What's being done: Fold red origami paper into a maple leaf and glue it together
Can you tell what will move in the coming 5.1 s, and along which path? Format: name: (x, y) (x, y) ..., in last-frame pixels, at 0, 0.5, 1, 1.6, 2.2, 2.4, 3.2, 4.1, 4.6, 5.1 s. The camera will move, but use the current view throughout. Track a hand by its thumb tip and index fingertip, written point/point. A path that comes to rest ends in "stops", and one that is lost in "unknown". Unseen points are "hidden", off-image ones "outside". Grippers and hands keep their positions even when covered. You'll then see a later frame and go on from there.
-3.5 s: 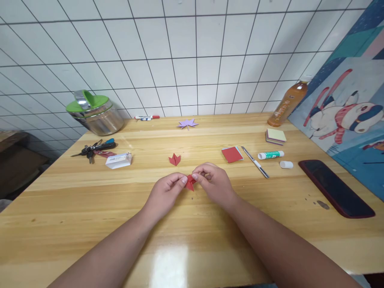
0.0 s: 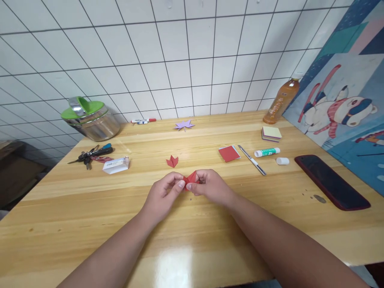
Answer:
red folded origami leaf piece: (191, 178) (189, 187) (187, 184) (192, 187) (192, 186) (189, 184) (193, 179) (194, 182) stops
red folded origami leaf piece: (172, 162) (172, 162) (172, 162) (172, 162) (172, 162) (172, 162) hidden (188, 186) hidden hidden
left hand: (184, 182)/(185, 186) (187, 181)/(185, 188) (177, 174)/(186, 182) (189, 186)/(188, 191) (190, 188)/(189, 197) (189, 185)/(187, 194) (186, 188)/(191, 184) (186, 189)/(194, 187) stops
right hand: (185, 186)/(193, 188) (186, 194)/(190, 194) (184, 191)/(188, 191) (186, 181)/(190, 181) (188, 179)/(190, 182) (187, 179)/(188, 177) (198, 174)/(196, 174) (201, 178)/(196, 182) (201, 178)/(196, 181) (196, 180)/(190, 181)

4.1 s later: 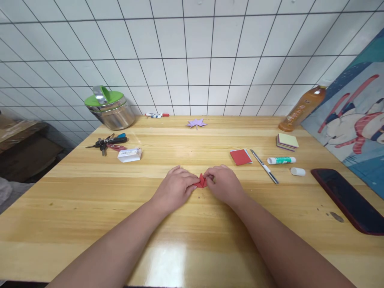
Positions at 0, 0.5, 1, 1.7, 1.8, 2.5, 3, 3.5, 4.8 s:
red folded origami leaf piece: (203, 181) (203, 182) (202, 183) (203, 183) (203, 183) (203, 182) (209, 176) stops
red folded origami leaf piece: (198, 184) hidden hidden hidden hidden hidden (200, 183) (201, 181) (212, 187)
white and green glue stick: (282, 160) (282, 160) (282, 160) (282, 160) (282, 160) (282, 160) (282, 160) (273, 162) (225, 178)
left hand: (195, 186)/(203, 186) (196, 186)/(205, 185) (196, 186)/(204, 187) (195, 186)/(205, 187) (195, 186)/(205, 186) (195, 186)/(205, 186) (195, 186)/(200, 188) (197, 193)/(203, 186) (207, 210)/(214, 188)
right hand: (210, 178)/(205, 181) (210, 177)/(204, 180) (205, 179)/(199, 179) (205, 179)/(199, 180) (206, 179)/(199, 180) (205, 179)/(199, 181) (214, 167)/(212, 159) (279, 165)/(269, 160) (215, 178)/(223, 182)

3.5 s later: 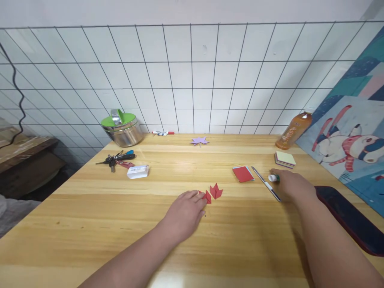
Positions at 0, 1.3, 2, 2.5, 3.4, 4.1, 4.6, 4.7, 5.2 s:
red folded origami leaf piece: (207, 198) (218, 204) stops
white and green glue stick: (274, 178) (231, 195) (230, 198) (228, 195) (226, 190) (238, 186) (234, 184) (239, 177) (270, 176)
left hand: (204, 211)/(209, 203) (214, 228)/(221, 205) stops
right hand: (281, 181)/(271, 176) (221, 195)/(229, 199) (219, 198)/(225, 201) (217, 194)/(224, 197) (216, 189)/(223, 192) (232, 178)/(236, 183) (227, 180)/(228, 182) (235, 174)/(234, 171) (263, 166)/(267, 175)

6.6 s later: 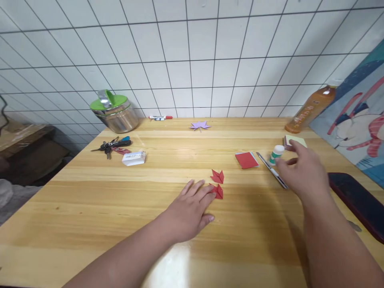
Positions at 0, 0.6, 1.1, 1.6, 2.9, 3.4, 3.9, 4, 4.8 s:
red folded origami leaf piece: (218, 177) (218, 177) (218, 177) (218, 177) (224, 176) (228, 186) (224, 190) stops
white and green glue stick: (270, 171) (257, 184) (271, 157) (238, 156) (229, 146) stops

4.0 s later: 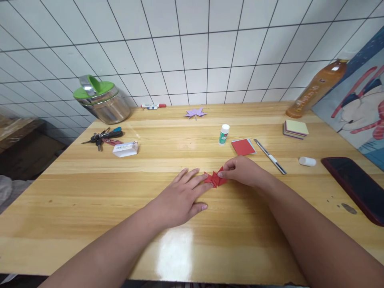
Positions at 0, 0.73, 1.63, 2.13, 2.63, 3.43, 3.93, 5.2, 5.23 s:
left hand: (206, 207)/(213, 185) (206, 207)/(214, 184) (207, 206)/(214, 185) (208, 207)/(215, 182) (208, 207)/(214, 183) (208, 205)/(215, 184) (210, 201)/(217, 186) (213, 203)/(218, 187) (213, 203)/(218, 188)
right hand: (218, 175)/(225, 179) (219, 174)/(226, 178) (219, 173)/(228, 178) (219, 174)/(226, 179) (219, 175)/(226, 178) (220, 175)/(227, 178) (220, 175)/(227, 179) (213, 175)/(220, 166) (213, 175)/(220, 166)

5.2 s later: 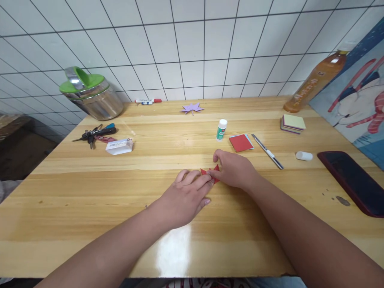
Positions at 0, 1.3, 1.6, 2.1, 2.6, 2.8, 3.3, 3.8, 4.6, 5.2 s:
red folded origami leaf piece: (215, 173) (212, 179) (205, 167) (199, 183) (198, 183) (198, 186) (200, 192) (202, 188) (197, 177) (204, 176)
red folded origami leaf piece: (205, 173) (207, 179) (200, 169) (192, 193) (190, 195) (190, 200) (193, 203) (198, 194) (189, 178) (198, 174)
left hand: (210, 199)/(216, 184) (197, 172)/(195, 158) (202, 177)/(199, 164) (189, 176)/(199, 179) (189, 175)/(197, 177) (187, 174)/(196, 177) (186, 175)/(197, 180) (195, 173)/(192, 181) (190, 168)/(187, 175) (202, 179)/(201, 179)
right hand: (210, 172)/(217, 163) (218, 175)/(218, 175) (212, 166)/(214, 168) (208, 179)/(203, 180) (210, 180)/(208, 185) (210, 183)/(212, 190) (206, 183)/(202, 187) (211, 183)/(206, 188) (216, 173)/(199, 177) (203, 172)/(201, 174)

